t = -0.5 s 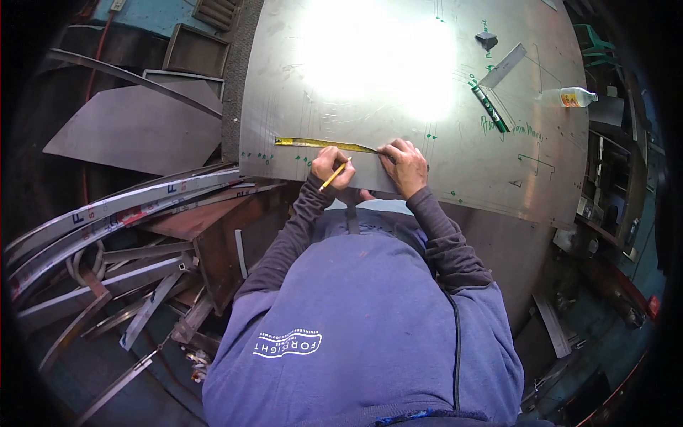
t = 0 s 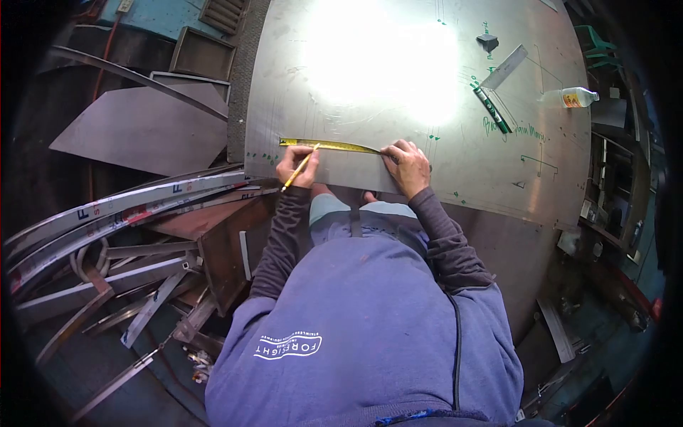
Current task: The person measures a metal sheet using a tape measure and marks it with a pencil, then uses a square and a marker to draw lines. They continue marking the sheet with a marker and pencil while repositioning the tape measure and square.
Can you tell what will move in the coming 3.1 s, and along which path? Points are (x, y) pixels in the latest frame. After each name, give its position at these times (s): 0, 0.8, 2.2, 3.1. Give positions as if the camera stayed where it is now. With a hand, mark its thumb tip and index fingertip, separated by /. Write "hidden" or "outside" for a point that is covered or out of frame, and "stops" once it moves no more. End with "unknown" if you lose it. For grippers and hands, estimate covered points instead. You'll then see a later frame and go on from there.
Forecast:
yellow pencil: (300, 168) (338, 176) (343, 172) (343, 171)
left hand: (316, 152)/(311, 151) (351, 161)/(343, 162) (354, 158)/(347, 157) (356, 158)/(348, 159)

